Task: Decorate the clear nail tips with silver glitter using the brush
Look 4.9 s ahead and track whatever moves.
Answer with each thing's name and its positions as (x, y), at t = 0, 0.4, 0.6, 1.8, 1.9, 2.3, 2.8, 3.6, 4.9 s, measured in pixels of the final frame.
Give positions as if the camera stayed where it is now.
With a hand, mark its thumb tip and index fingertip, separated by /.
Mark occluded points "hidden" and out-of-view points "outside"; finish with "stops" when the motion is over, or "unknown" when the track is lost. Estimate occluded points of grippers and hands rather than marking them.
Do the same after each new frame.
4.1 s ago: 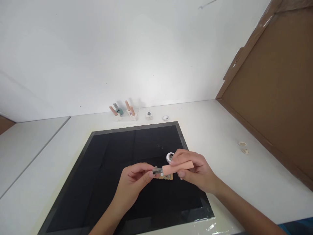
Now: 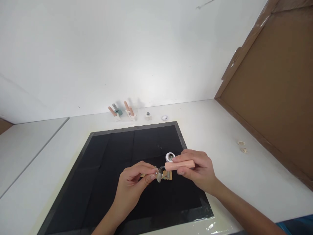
peach-handled polish brush: (178, 165) (179, 163) (183, 158) (177, 169) (178, 165) (181, 154) (179, 152) (176, 153) (175, 154)
nail tip on small metal stand: (159, 175) (159, 176) (158, 174) (162, 176) (162, 176) (155, 171) (149, 163) (147, 165) (150, 164)
left hand: (156, 174)/(159, 174) (155, 175)/(158, 175) (154, 173)/(157, 174) (155, 175)/(160, 177) (155, 175)/(160, 177) (153, 171)/(152, 172) (147, 164)/(151, 165) (147, 166)/(149, 165) (143, 164)/(145, 165)
right hand: (176, 170)/(171, 163) (176, 165)/(172, 161) (184, 157)/(177, 156) (178, 169)/(171, 168) (178, 165)/(172, 165) (182, 151)/(175, 151) (184, 148)/(173, 142) (180, 153)/(173, 149) (179, 158)/(173, 152)

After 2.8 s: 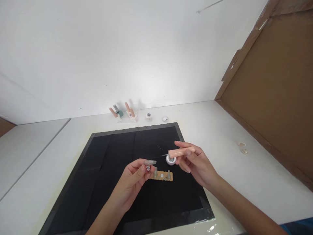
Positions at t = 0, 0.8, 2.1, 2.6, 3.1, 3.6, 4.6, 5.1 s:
peach-handled polish brush: (179, 153) (176, 153) (176, 154) (174, 163) (173, 167) (173, 166) (173, 168) (176, 164)
nail tip on small metal stand: (150, 163) (148, 166) (150, 165) (153, 168) (155, 172) stops
left hand: (147, 164)/(151, 165) (148, 166)/(150, 166) (144, 164)/(146, 166) (153, 169)/(152, 169) (156, 171)/(156, 170) (156, 171)/(156, 169) (157, 173)/(155, 174) (156, 174)/(155, 176)
right hand: (185, 149)/(173, 143) (180, 153)/(174, 150) (179, 158)/(173, 152) (175, 165)/(169, 163) (174, 168)/(168, 166) (173, 168)/(168, 165) (173, 170)/(167, 168) (175, 166)/(169, 164)

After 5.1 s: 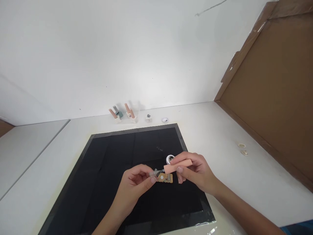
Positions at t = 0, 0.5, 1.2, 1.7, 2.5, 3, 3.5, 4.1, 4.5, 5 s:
peach-handled polish brush: (176, 166) (175, 163) (174, 163) (173, 163) (175, 159) (173, 166) (174, 160) (176, 158) (180, 150) (184, 149)
nail tip on small metal stand: (154, 174) (155, 174) (156, 173) (156, 172) (154, 171) (156, 171) (157, 172) (158, 171) (146, 162) (132, 158)
left hand: (157, 176)/(155, 178) (157, 177)/(156, 180) (157, 176)/(156, 180) (157, 175)/(155, 181) (154, 170)/(153, 172) (155, 171)/(152, 172) (156, 174)/(153, 176) (157, 175)/(154, 174) (150, 167)/(146, 166) (135, 164)/(132, 161)
right hand: (176, 168)/(170, 166) (175, 163)/(169, 163) (174, 160)/(168, 162) (173, 159)/(167, 163) (173, 154)/(169, 159) (172, 164)/(168, 166) (172, 156)/(168, 160) (174, 155)/(170, 158) (180, 146)/(175, 150) (184, 144)/(179, 148)

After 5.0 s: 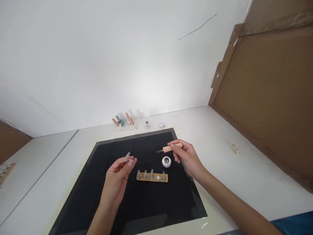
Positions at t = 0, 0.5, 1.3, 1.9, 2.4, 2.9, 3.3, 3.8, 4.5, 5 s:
peach-handled polish brush: (171, 148) (178, 142) (178, 141) (177, 141) (176, 140) (175, 141) (174, 142) (167, 152) (163, 159) (164, 157)
nail tip on small metal stand: (129, 157) (153, 193) (158, 185) (158, 180) (158, 177) stops
left hand: (131, 162)/(129, 160) (155, 196)/(154, 195) (164, 187)/(160, 186) (163, 179)/(159, 181) (160, 176)/(157, 179) (159, 176)/(157, 178) (160, 178)/(157, 177) (159, 184)/(156, 184) (162, 189)/(159, 181) (160, 188)/(159, 182)
right hand: (170, 143)/(168, 147) (178, 137)/(175, 141) (177, 139)/(176, 141) (176, 137)/(176, 140) (174, 137)/(173, 141) (173, 138)/(173, 141) (172, 139)/(172, 142) (166, 150)/(164, 152) (160, 160)/(158, 163) (161, 157)/(159, 159)

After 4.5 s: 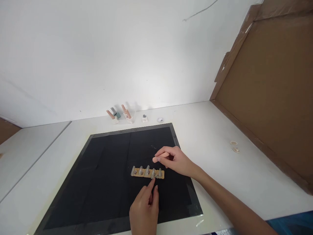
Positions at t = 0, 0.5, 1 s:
peach-handled polish brush: (160, 157) (162, 154) (170, 146)
left hand: (157, 187)/(155, 178) (156, 186)/(155, 178) (120, 179)/(115, 166)
right hand: (157, 158)/(155, 161) (159, 155)/(156, 156) (168, 141)/(162, 135)

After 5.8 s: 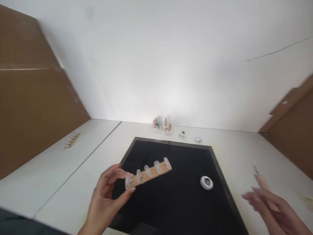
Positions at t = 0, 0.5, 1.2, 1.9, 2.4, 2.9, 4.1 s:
peach-handled polish brush: hidden (227, 158) (230, 176) (223, 180) (220, 180) (219, 179) (230, 175)
wooden holder with clear nail tips: (149, 174) (222, 218) (224, 219) stops
left hand: (129, 186)/(119, 166) (198, 210)/(204, 185) (205, 188)/(209, 175) (208, 187)/(211, 178) (207, 188)/(209, 180) (203, 187)/(206, 179) (202, 215)/(204, 203)

